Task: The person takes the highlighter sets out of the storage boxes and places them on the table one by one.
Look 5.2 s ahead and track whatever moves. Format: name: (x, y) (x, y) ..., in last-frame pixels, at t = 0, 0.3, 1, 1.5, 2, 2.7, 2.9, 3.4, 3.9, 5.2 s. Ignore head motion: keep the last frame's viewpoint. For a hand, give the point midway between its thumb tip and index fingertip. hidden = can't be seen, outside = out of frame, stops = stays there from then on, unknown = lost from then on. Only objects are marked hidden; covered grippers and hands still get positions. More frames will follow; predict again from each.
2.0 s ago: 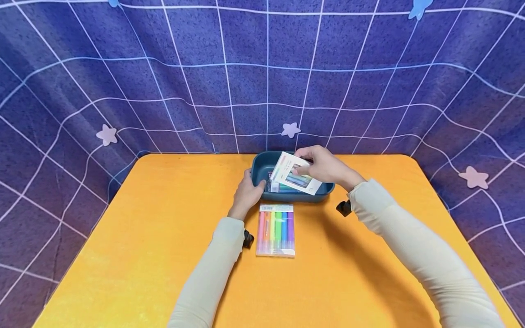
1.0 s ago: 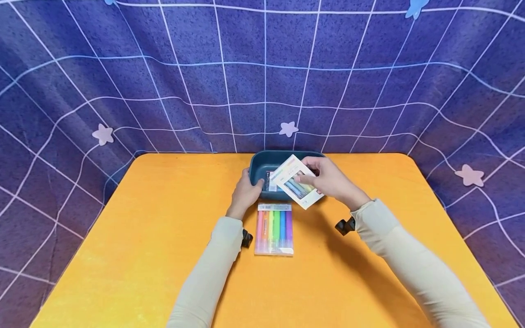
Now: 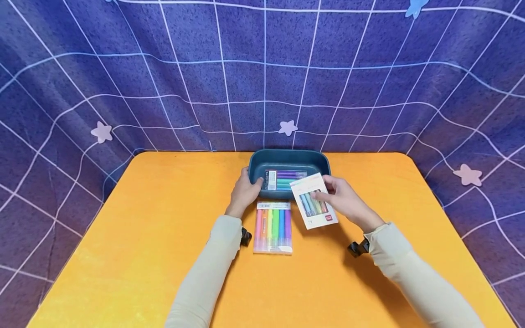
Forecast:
white cardboard highlighter box: (313, 201) (314, 209) (313, 220) (312, 222) (311, 223) (310, 225) stops
right hand: (305, 192) (305, 198) (306, 206) (304, 210) (304, 211) (304, 212) (304, 213) (304, 215) (311, 217) (316, 213)

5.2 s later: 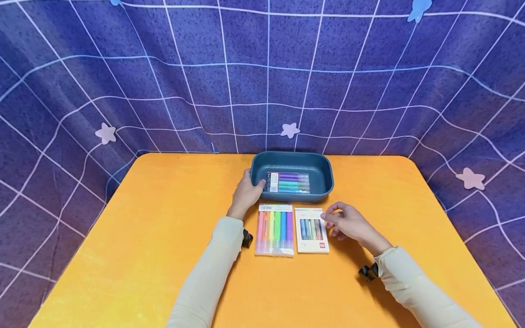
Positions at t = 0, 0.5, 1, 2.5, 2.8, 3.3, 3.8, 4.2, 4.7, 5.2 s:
right hand: (318, 215) (315, 210) (313, 202) (303, 172) (297, 170) (287, 170) (281, 170) (279, 168) stops

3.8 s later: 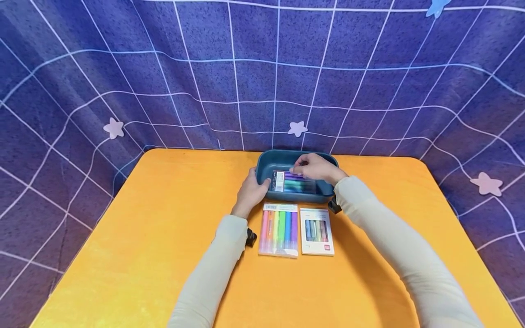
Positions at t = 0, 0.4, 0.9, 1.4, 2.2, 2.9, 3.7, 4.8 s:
right hand: (287, 170) (285, 167) (282, 164) (282, 165) (281, 171) (280, 175) (279, 177) (281, 180)

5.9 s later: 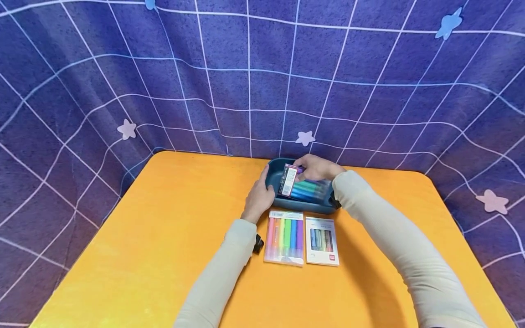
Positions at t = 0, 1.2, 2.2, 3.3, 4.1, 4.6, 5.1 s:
clear pack of blue, green and purple highlighters: (304, 185) (310, 180) (318, 182) (341, 181) (361, 197) (368, 217) (370, 234)
right hand: (288, 179) (294, 173) (303, 172) (331, 168) (352, 185) (362, 200) (366, 216)

